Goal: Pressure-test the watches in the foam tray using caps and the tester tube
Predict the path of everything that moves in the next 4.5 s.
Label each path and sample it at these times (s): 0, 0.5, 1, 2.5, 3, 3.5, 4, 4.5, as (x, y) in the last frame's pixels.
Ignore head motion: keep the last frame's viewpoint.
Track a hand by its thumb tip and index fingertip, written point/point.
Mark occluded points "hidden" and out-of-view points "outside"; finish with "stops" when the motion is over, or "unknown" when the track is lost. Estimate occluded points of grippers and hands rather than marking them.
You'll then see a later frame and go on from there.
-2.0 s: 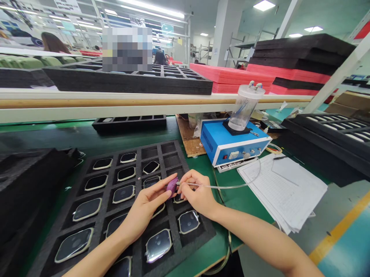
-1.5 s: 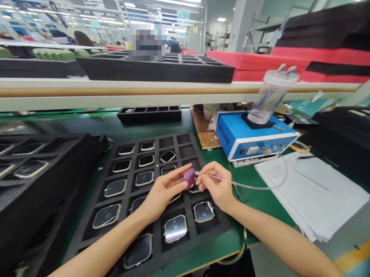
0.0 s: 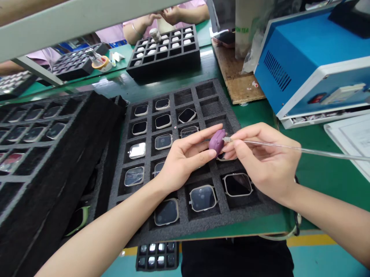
clear tester tube: (327, 154) (348, 156) stops

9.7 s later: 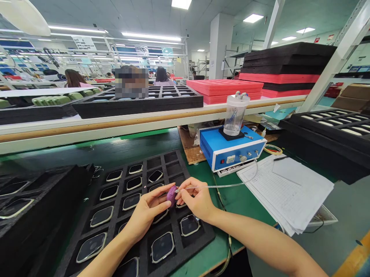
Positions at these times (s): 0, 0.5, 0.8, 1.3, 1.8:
purple watch case: (172, 195) (172, 195) (172, 195) (172, 195) (166, 188)
clear tester tube: (228, 185) (228, 186) (228, 186) (228, 186) (230, 195)
left hand: (172, 201)/(175, 185) (172, 201)/(174, 185) (173, 201)/(175, 184) (172, 201)/(175, 185) (164, 188)/(172, 182)
right hand: (179, 193)/(180, 192) (179, 193)/(180, 191) (180, 193)/(180, 191) (180, 192)/(180, 191) (180, 187)/(184, 174)

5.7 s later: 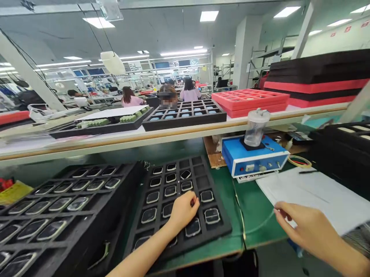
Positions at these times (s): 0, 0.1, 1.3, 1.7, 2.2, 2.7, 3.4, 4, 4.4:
clear tester tube: hidden (260, 228) (244, 182) (239, 191) (241, 191) (242, 193) (245, 192) (246, 194) (245, 195)
silver smartwatch with pale back: (206, 196) (206, 196) (201, 185) (199, 184) (191, 193) (206, 194) (207, 200) stops
left hand: (196, 198)/(195, 205) (199, 199)/(196, 204) (202, 188)/(205, 179) (198, 186)/(201, 177) (192, 195)/(194, 187) (207, 195)/(207, 193) (208, 207)/(212, 204) (211, 210)/(211, 201) (211, 207)/(211, 205)

